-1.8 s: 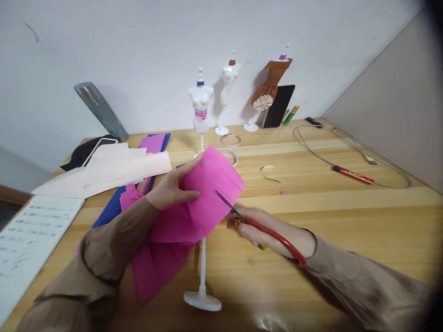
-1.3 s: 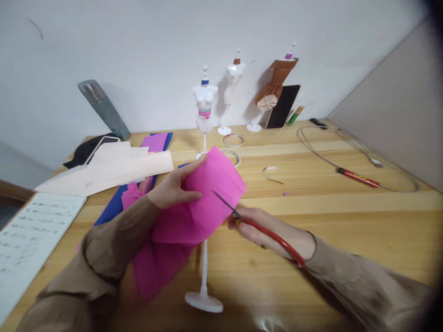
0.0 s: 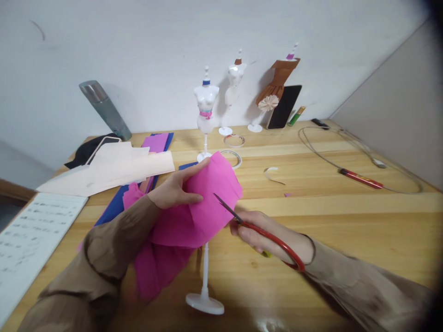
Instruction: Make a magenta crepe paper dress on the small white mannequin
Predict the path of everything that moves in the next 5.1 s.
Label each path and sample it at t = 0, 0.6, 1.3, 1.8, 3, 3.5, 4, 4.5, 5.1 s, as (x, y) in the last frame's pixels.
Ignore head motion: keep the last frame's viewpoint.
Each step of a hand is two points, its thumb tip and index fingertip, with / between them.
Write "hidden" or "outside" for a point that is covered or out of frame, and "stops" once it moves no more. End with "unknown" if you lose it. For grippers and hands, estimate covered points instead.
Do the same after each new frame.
scissors with red and yellow handles: (249, 229) (247, 227) (244, 227) (245, 227) (241, 226) stops
large magenta crepe paper sheet: (187, 222) (187, 223) (187, 223) (185, 223) (184, 230) (184, 230) (184, 229) (185, 234) (185, 234)
left hand: (208, 203)/(211, 159) (211, 205)/(214, 160) (209, 205)/(212, 160) (205, 199)/(212, 162) (214, 211)/(222, 167) (215, 211)/(222, 167) (212, 204)/(222, 169) (210, 211)/(228, 173) (211, 213)/(229, 174)
right hand: (237, 230)/(235, 236) (232, 228)/(235, 238) (230, 223)/(234, 236) (231, 224)/(233, 235) (225, 224)/(236, 236) (224, 222)/(238, 236) (223, 222)/(237, 237) (225, 223)/(235, 236) (227, 224)/(235, 236)

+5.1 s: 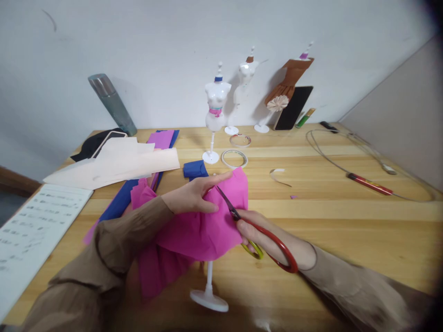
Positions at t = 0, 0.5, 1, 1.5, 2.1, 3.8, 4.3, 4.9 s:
scissors with red and yellow handles: (247, 226) (246, 226) (247, 225) (245, 225) (245, 226) (262, 195) (261, 196) (268, 194)
large magenta crepe paper sheet: (190, 231) (190, 231) (191, 231) (191, 231) (190, 233) (184, 238) (159, 210) (132, 181)
left hand: (217, 211)/(237, 173) (219, 212)/(235, 174) (220, 213)/(235, 174) (222, 215)/(235, 173) (223, 218)/(236, 177) (139, 220)/(165, 207) unknown
right hand: (234, 222)/(241, 235) (234, 221)/(240, 234) (233, 218)/(245, 236) (231, 219)/(243, 237) (232, 218)/(244, 236) (251, 193)/(260, 191) (249, 194)/(259, 191) (257, 194)/(264, 184)

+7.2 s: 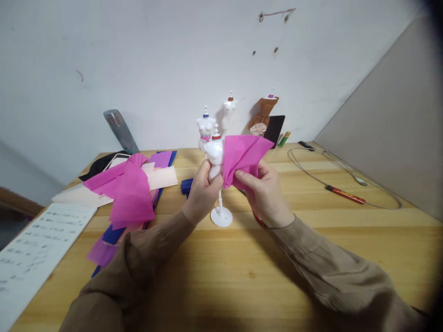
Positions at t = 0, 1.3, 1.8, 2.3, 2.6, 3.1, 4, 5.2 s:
magenta crepe paper strip: (243, 156) (243, 169) (238, 179) (237, 175) (244, 177) (247, 195) (239, 191) (231, 175)
small white mannequin with red neck band: (217, 172) (227, 159) (229, 154) (227, 155) (227, 158) (212, 168) stops
left hand: (226, 172)/(226, 165) (241, 189)/(230, 177) (213, 169)/(212, 186) (230, 186)/(220, 180) (220, 183)/(221, 186) (207, 192)/(209, 200) (195, 179)/(192, 190) unknown
right hand: (236, 171)/(239, 165) (236, 177)/(240, 177) (244, 172)/(238, 176) (240, 183)/(240, 188) (251, 177)/(251, 171) (257, 193)/(250, 194) (257, 180)/(263, 185) (270, 164)/(271, 152)

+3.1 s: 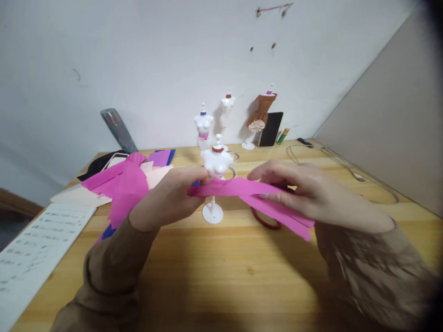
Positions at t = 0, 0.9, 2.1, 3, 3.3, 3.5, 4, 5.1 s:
magenta crepe paper strip: (246, 192) (237, 189) (229, 173) (227, 178) (222, 180) (221, 179) (224, 191) (233, 273)
left hand: (205, 190)/(207, 198) (193, 177)/(190, 188) unknown
right hand: (255, 190)/(249, 191) (255, 177)/(261, 182) (268, 160)/(269, 148) (261, 160)/(258, 153) (257, 166)/(258, 167) (259, 164)/(265, 169) (260, 171)/(263, 176) (238, 220)/(233, 228)

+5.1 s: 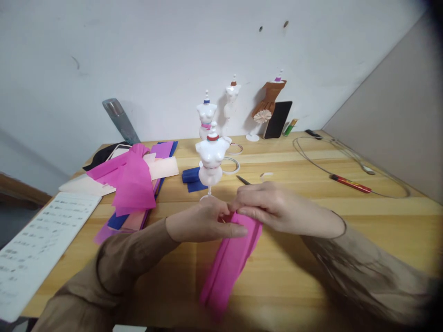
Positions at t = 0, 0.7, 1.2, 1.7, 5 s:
large magenta crepe paper sheet: (129, 178) (129, 178) (137, 179) (142, 179) (177, 218)
magenta crepe paper strip: (230, 257) (240, 229) (234, 234) (234, 233) (234, 240)
short pale pink crepe paper sheet: (150, 160) (150, 160) (150, 160) (150, 160) (123, 162)
right hand: (238, 209)/(232, 217) (235, 196)/(234, 196) (229, 198)/(224, 196) (229, 197)/(224, 196) (225, 200)/(221, 200)

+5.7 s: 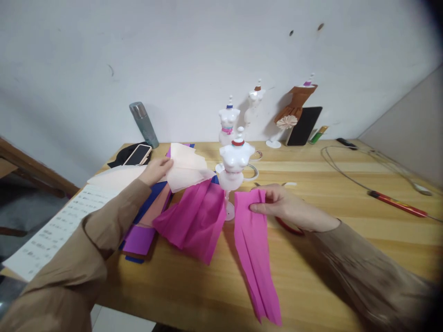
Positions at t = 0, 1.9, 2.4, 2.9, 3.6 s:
magenta crepe paper strip: (255, 251) (254, 256) (254, 255) (257, 247) (265, 254)
small white mannequin with red neck band: (233, 172) (233, 172) (233, 172) (233, 172) (248, 165)
short pale pink crepe paper sheet: hidden (191, 171) (193, 170) (185, 126) (172, 84)
long pale pink crepe paper sheet: (123, 177) (140, 194) (147, 204) stops
right hand: (246, 208)/(243, 209) (242, 210)/(239, 212) (242, 211)/(235, 210) (243, 204)/(240, 198) (237, 190)/(241, 199)

